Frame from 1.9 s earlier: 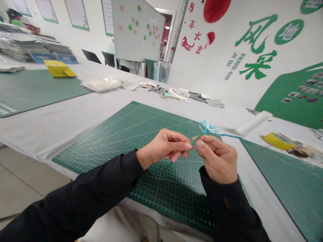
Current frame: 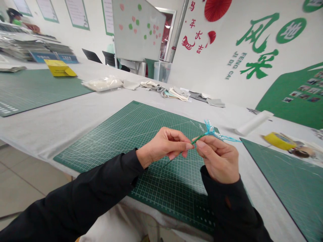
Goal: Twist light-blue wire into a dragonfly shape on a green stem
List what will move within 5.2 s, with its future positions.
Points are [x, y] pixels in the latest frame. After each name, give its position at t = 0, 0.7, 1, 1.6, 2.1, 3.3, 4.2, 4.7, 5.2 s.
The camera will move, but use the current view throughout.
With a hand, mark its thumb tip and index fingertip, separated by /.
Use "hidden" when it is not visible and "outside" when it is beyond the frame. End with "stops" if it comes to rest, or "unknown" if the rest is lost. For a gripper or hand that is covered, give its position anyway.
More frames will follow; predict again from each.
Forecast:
left hand: [193, 147]/[191, 148] [192, 150]/[193, 157] [192, 149]/[194, 155] [192, 149]/[194, 153] [193, 147]/[193, 150] [191, 152]/[194, 157] [193, 150]/[189, 152] [194, 147]/[189, 147] [195, 148]/[189, 148]
right hand: [197, 143]/[195, 140] [197, 148]/[193, 148] [197, 147]/[194, 143] [197, 145]/[194, 142] [197, 143]/[195, 140] [196, 149]/[194, 149] [194, 145]/[191, 144] [195, 143]/[193, 142] [195, 142]/[194, 142]

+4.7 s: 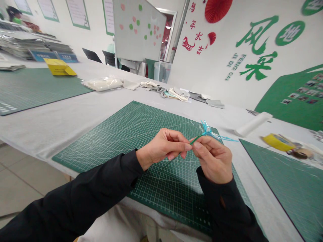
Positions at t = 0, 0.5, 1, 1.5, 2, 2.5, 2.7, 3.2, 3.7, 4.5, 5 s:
left hand: [194, 148]/[188, 148] [194, 149]/[189, 149] [191, 149]/[189, 152] [191, 152]/[192, 157] [192, 152]/[192, 156] [192, 150]/[191, 153] [191, 148]/[190, 151] [192, 146]/[190, 148] [192, 145]/[189, 149] [196, 145]/[190, 145] [196, 145]/[189, 146]

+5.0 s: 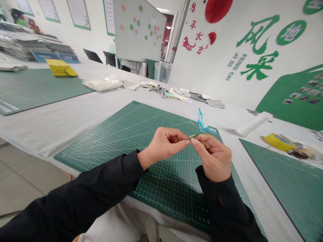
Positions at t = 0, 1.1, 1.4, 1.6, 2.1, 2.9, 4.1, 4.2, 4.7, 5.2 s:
light-blue wire dragonfly on green stem: [200, 131] [204, 137] [205, 138] [206, 138] [205, 135] [205, 135] [204, 133] [203, 133] [204, 133] [203, 136]
left hand: [195, 144]/[188, 145] [190, 150]/[190, 154] [190, 149]/[189, 153] [191, 149]/[189, 153] [192, 148]/[189, 149] [194, 146]/[189, 148] [194, 145]/[187, 148] [194, 145]/[188, 147] [194, 145]/[188, 147] [190, 148]/[191, 154]
right hand: [192, 139]/[192, 141] [193, 147]/[189, 144] [195, 145]/[190, 143] [195, 146]/[190, 143] [196, 144]/[192, 142] [195, 144]/[193, 144] [194, 143]/[193, 142] [194, 143]/[193, 142] [193, 142]/[193, 143] [194, 146]/[193, 151]

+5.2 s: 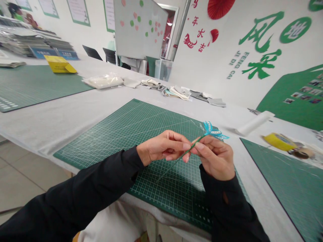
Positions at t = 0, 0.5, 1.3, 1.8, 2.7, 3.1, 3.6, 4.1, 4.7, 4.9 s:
left hand: [192, 147]/[193, 153] [193, 148]/[193, 151] [194, 143]/[191, 144] [197, 144]/[192, 144] [193, 151]/[193, 151] [193, 148]/[191, 148] [193, 143]/[191, 143] stops
right hand: [196, 145]/[195, 150] [196, 145]/[194, 143] [198, 142]/[195, 142] [196, 140]/[198, 141] [198, 146]/[195, 148] [197, 144]/[195, 146] [196, 140]/[195, 140] stops

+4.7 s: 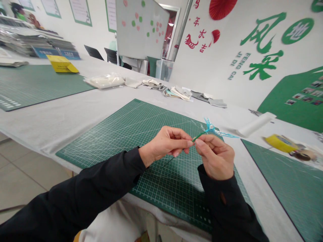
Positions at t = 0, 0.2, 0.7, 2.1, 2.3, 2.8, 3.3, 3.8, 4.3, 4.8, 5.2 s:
light-blue wire dragonfly on green stem: [205, 132] [205, 132] [205, 134] [203, 132] [203, 132] [203, 129] [203, 129] [203, 130] [204, 130] [199, 132] [200, 130]
left hand: [196, 145]/[192, 143] [196, 145]/[192, 145] [194, 147]/[194, 152] [193, 144]/[193, 147] [195, 143]/[193, 145] [196, 141]/[192, 144] [196, 140]/[191, 144] [196, 143]/[192, 144] [193, 142]/[194, 146] [190, 143]/[189, 149] [190, 143]/[191, 147]

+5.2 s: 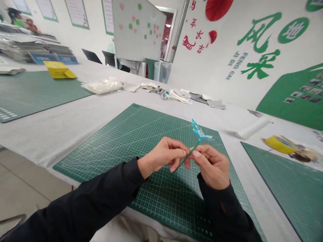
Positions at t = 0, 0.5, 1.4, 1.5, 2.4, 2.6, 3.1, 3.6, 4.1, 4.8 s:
light-blue wire dragonfly on green stem: [199, 141] [199, 140] [200, 141] [200, 141] [202, 142] [202, 142] [204, 142] [204, 145] [205, 147] [208, 150]
left hand: [189, 155]/[190, 158] [190, 153]/[192, 158] [191, 158]/[190, 162] [191, 157]/[190, 162] [195, 156]/[192, 159] [194, 156]/[191, 160] [196, 156]/[191, 159] [194, 160]/[193, 165] [195, 162]/[194, 166] [195, 165]/[195, 171]
right hand: [195, 153]/[193, 153] [195, 152]/[193, 153] [194, 154]/[192, 153] [194, 154]/[192, 153] [195, 154]/[195, 152] [195, 154]/[195, 152] [195, 153]/[195, 152] [198, 157]/[196, 156] [198, 159]/[197, 159] [196, 158]/[193, 153]

